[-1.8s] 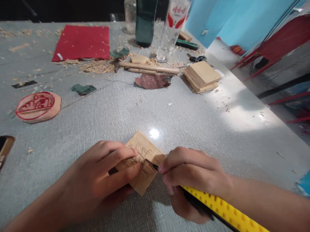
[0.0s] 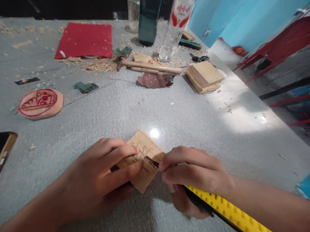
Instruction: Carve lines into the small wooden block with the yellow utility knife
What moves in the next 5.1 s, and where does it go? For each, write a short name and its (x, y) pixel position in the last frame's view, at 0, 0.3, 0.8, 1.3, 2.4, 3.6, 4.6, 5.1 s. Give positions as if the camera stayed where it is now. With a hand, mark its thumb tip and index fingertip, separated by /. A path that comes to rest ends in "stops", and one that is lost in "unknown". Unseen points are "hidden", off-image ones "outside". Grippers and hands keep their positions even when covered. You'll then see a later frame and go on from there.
small carved wooden block: (141, 161) (141, 160) (141, 160) (138, 159) (140, 163) (129, 135) (129, 137) (134, 143)
yellow utility knife: (208, 200) (203, 197) (192, 190) (229, 161) (207, 133) (236, 117) (219, 125) (204, 146)
left hand: (133, 175)/(141, 165) (132, 176)/(138, 167) (135, 176)/(138, 167) (130, 179)/(138, 157) (143, 171)/(142, 163) (135, 141)/(130, 120) (141, 156)/(131, 122) (145, 162)/(137, 127)
right hand: (171, 173)/(165, 185) (163, 175)/(158, 180) (156, 177)/(152, 170) (220, 154)/(185, 133) (182, 124)/(173, 123) (218, 103)/(199, 104) (198, 115)/(182, 119) (177, 148)/(168, 147)

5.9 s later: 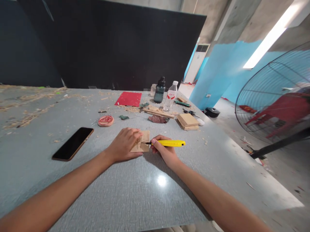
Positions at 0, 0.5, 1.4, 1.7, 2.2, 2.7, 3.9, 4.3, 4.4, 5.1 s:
yellow utility knife: (166, 143) (170, 140) (168, 139) (166, 140) (167, 139) (168, 139) (166, 137) (166, 138) stops
right hand: (151, 138)/(152, 144) (156, 135)/(157, 143) (154, 135)/(155, 142) (152, 137)/(154, 143) (154, 135)/(155, 142) (154, 135)/(155, 142) (152, 134)/(152, 141) stops

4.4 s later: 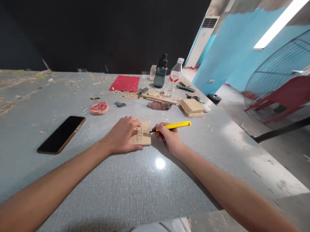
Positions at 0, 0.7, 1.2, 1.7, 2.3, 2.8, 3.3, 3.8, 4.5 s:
right hand: (154, 124)/(153, 130) (152, 124)/(153, 132) (152, 124)/(154, 132) (159, 122)/(163, 118) (157, 125)/(165, 119) (156, 128)/(166, 129) (162, 122)/(163, 122) (160, 122)/(168, 115) (156, 126)/(165, 121)

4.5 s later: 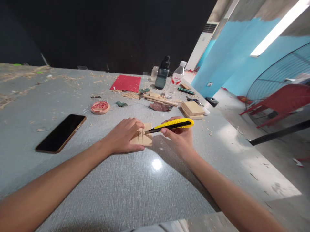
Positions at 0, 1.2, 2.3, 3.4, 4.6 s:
yellow utility knife: (171, 125) (171, 123) (173, 134) stops
right hand: (160, 127)/(168, 123) (171, 118)/(165, 121) (172, 137)/(169, 132) (172, 140)/(169, 134) (172, 140)/(167, 134)

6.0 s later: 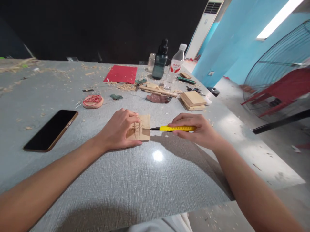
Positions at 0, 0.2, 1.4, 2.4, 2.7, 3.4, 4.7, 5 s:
yellow utility knife: (173, 128) (171, 129) (175, 128) (174, 129) (173, 130) (172, 131) (173, 130) (185, 123)
right hand: (172, 133)/(166, 127) (173, 133)/(167, 127) (174, 133)/(167, 128) (174, 134)/(167, 128) (174, 135)/(166, 129) (172, 137)/(166, 131) (172, 135)/(166, 129) (185, 126)/(181, 120)

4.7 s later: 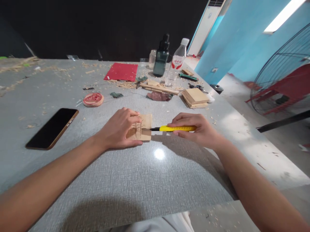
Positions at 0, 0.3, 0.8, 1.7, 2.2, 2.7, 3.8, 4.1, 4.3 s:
small carved wooden block: (140, 128) (140, 127) (141, 128) (141, 129) (143, 130) (143, 131) (143, 133) (143, 134) (144, 139)
yellow utility knife: (173, 128) (186, 121) (182, 107) (185, 111) (172, 121) (176, 118) (179, 117) (189, 112) (193, 128)
left hand: (143, 143)/(141, 121) (143, 144)/(141, 121) (142, 142)/(144, 129) (142, 142)/(139, 131) (142, 144)/(141, 131) (142, 144)/(142, 132) (146, 148)/(146, 137) (145, 147)/(146, 136) (147, 154)/(147, 142)
right hand: (172, 134)/(166, 127) (186, 124)/(182, 118) (190, 104)/(182, 113) (188, 106)/(178, 112) (178, 118)/(175, 130) (179, 113)/(174, 122) (198, 107)/(173, 106) (184, 133)/(183, 102) (177, 122)/(185, 117)

